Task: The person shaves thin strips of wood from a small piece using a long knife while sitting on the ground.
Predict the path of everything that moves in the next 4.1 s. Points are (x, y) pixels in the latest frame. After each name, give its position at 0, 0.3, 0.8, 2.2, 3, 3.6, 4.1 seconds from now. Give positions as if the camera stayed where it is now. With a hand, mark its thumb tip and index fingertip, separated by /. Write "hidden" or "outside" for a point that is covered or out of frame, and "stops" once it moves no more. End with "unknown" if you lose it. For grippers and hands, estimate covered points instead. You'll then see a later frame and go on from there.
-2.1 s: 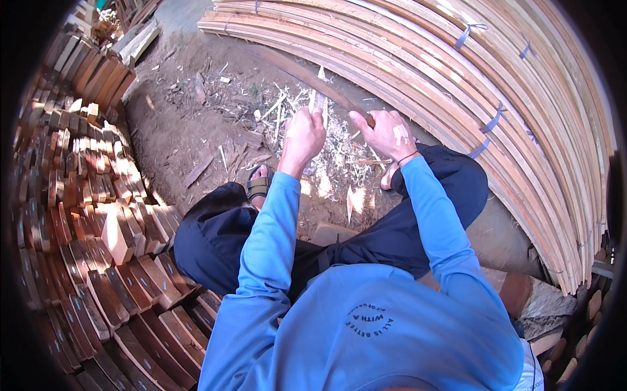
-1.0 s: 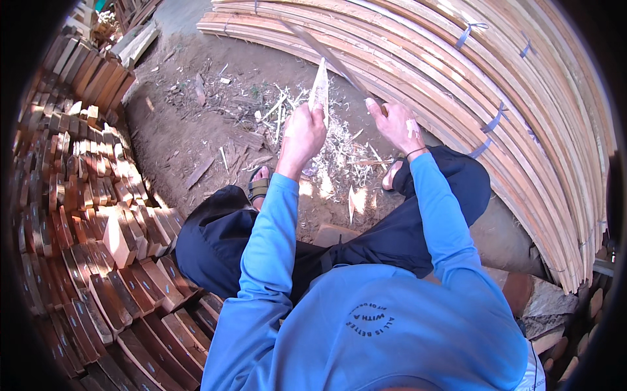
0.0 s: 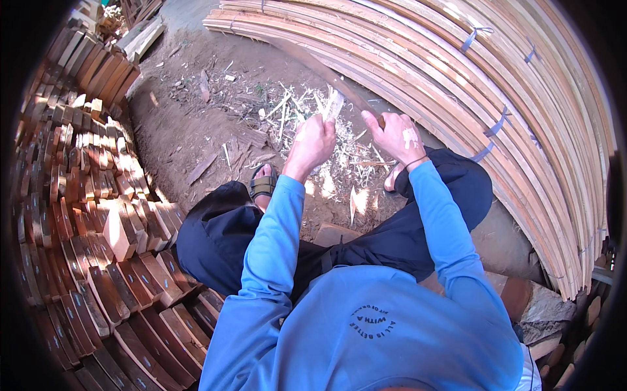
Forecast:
long knife: (331, 78) (323, 82) (318, 90) (323, 94) (321, 87) (347, 82) (325, 86)
small pointed wood piece: (332, 106) (316, 95) (314, 98) (312, 99) (328, 106) (304, 81) (311, 93)
left hand: (329, 116)/(322, 128) (316, 107)/(312, 120) (322, 111)/(315, 122) (311, 115)/(303, 119) (325, 121)/(317, 128) (305, 99)/(300, 109) (313, 109)/(307, 118)
right hand: (368, 116)/(388, 130) (368, 122)/(388, 139) (356, 120)/(377, 132) (359, 146)/(374, 146) (353, 131)/(368, 135) (368, 130)/(382, 135) (367, 134)/(376, 136)

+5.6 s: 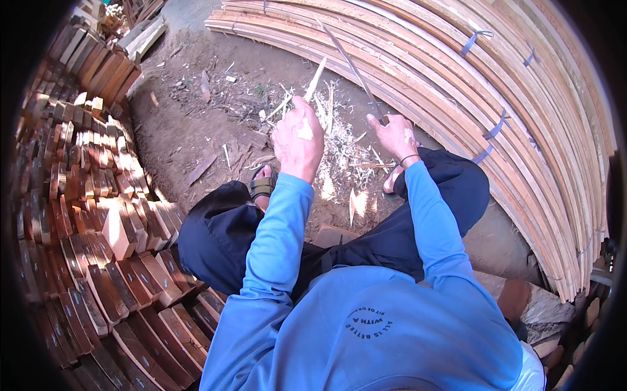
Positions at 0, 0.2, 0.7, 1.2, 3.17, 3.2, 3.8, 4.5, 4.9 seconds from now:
long knife: (356, 71) (335, 77) (324, 87) (366, 73) (317, 95) (318, 96) (323, 83) (330, 93) (355, 62)
small pointed wood piece: (312, 86) (311, 95) (314, 99) (314, 87) (301, 91) (301, 91) (324, 103) (325, 99) (347, 108)
left hand: (311, 111)/(304, 116) (310, 112)/(302, 118) (313, 115)/(306, 122) (306, 103)/(301, 113) (305, 101)/(311, 113) (306, 102)/(312, 114) (330, 112)/(332, 129) (327, 110)/(330, 126) (343, 118)/(344, 134)
right hand: (368, 118)/(381, 127) (367, 130)/(380, 136) (364, 130)/(374, 131) (365, 111)/(376, 128) (353, 140)/(363, 142) (354, 140)/(364, 143) (358, 123)/(367, 130) (358, 139)/(367, 149) (364, 111)/(374, 124)

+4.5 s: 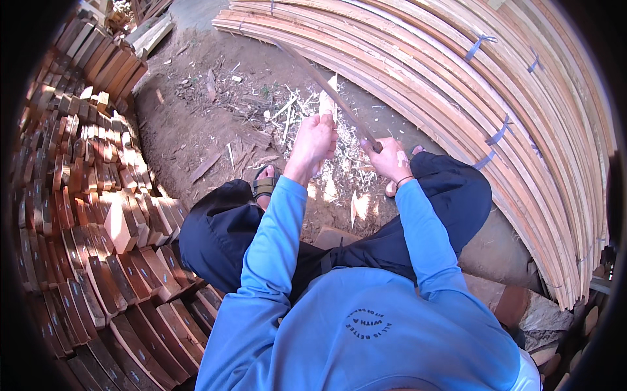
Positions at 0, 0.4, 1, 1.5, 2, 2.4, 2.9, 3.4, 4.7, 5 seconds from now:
long knife: (333, 96) (358, 65) (331, 95) (326, 89) (374, 80) (330, 91) (328, 79) (351, 76) (351, 94) (348, 109)
small pointed wood piece: (328, 102) (350, 111) (321, 102) (323, 107) (309, 90) (304, 91) (332, 107) (324, 99) (343, 117) (340, 136)
left hand: (330, 112)/(333, 128) (345, 120)/(346, 136) (322, 115)/(321, 127) (324, 114)/(323, 133) (317, 105)/(320, 123) (311, 102)/(313, 118) (336, 116)/(339, 135) (328, 108)/(329, 126) (358, 145)/(341, 135) (500, 286)/(501, 276)
right hand: (360, 142)/(369, 152) (367, 114)/(376, 127) (361, 141)/(369, 148) (357, 128)/(366, 135) (374, 120)/(381, 133) (352, 148)/(366, 161) (354, 126)/(367, 138) (363, 132)/(374, 145) (362, 154)/(367, 164) (356, 155)/(361, 162)

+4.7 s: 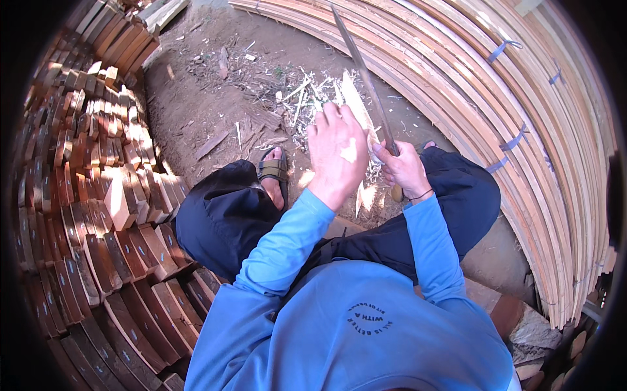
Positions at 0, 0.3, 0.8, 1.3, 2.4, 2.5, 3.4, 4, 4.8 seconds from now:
long knife: (367, 82) (363, 98) (371, 101) (378, 73) (348, 88) (349, 82) (324, 100) (352, 90) (356, 76)
small pointed wood piece: (357, 106) (352, 124) (358, 125) (361, 93) (337, 102) (318, 89) (318, 104) (330, 112) (314, 98)
left hand: (370, 136)/(353, 124) (499, 298)/(501, 288) (517, 287)/(517, 273) (519, 273)/(516, 256) (345, 124)/(350, 126) (330, 116)/(334, 122) (317, 120)/(324, 131) (327, 127)/(332, 135) (311, 125)/(307, 132)
right hand: (373, 146)/(377, 156) (367, 146)/(371, 153) (371, 140)/(375, 150) (382, 141)/(383, 148) (356, 148)/(353, 155) (362, 145)/(364, 154) (368, 132)/(390, 146) (383, 122)/(402, 137) (386, 119)/(404, 140)

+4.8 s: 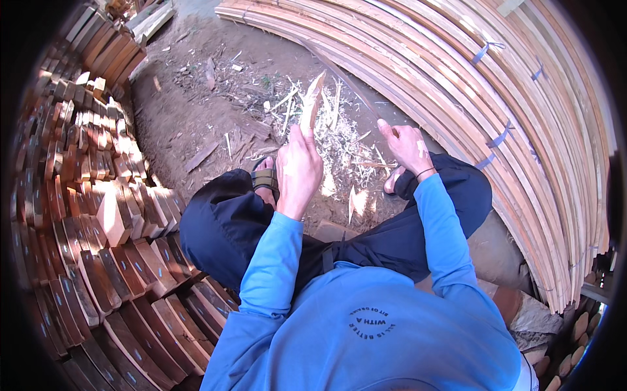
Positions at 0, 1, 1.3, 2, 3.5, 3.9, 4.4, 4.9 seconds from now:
long knife: (349, 84) (344, 86) (323, 94) (340, 92) (321, 89) (314, 102) (323, 138) (360, 91)
small pointed wood piece: (311, 106) (297, 100) (301, 109) (301, 108) (309, 113) (285, 121) (316, 96) (287, 105)
left hand: (309, 133)/(304, 139) (299, 128)/(294, 132) (302, 129)/(297, 132) (303, 130)/(296, 135) (305, 131)/(300, 138) (290, 125)/(281, 134) (312, 112)/(304, 118) (297, 121)/(295, 122)
right hand: (379, 124)/(396, 145) (378, 128)/(395, 152) (371, 137)/(386, 156) (371, 138)/(384, 161) (357, 132)/(374, 155) (339, 134)/(352, 152) (325, 155)/(340, 164) (347, 138)/(349, 151)

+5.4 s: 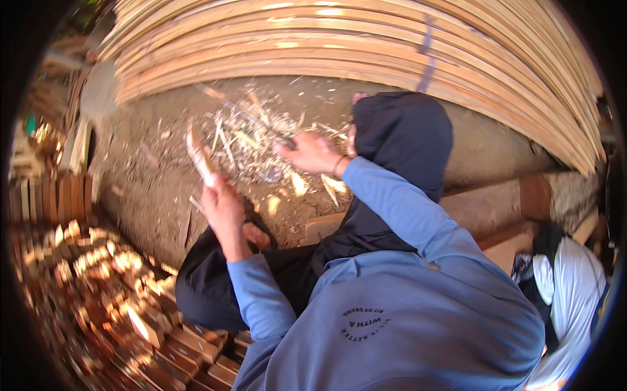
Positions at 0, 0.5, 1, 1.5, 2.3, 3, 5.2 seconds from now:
long knife: (250, 117) (236, 152) (230, 145) (233, 130) (225, 147) (224, 123) (212, 142)
small pointed wood piece: (200, 156) (230, 167) (233, 166) (230, 161) (223, 168) (234, 162) (205, 163)
left hand: (214, 173)/(227, 180) (236, 178)/(243, 187) (236, 178)/(250, 187) (236, 178)/(247, 189) (230, 178)/(239, 187) (240, 178)/(249, 188) (213, 178)/(231, 184)
right hand: (274, 148)/(297, 161) (288, 164)/(313, 162) (289, 158)/(309, 161) (285, 145)/(311, 152) (276, 160)/(303, 159) (273, 144)/(302, 149) (277, 155)/(304, 153)

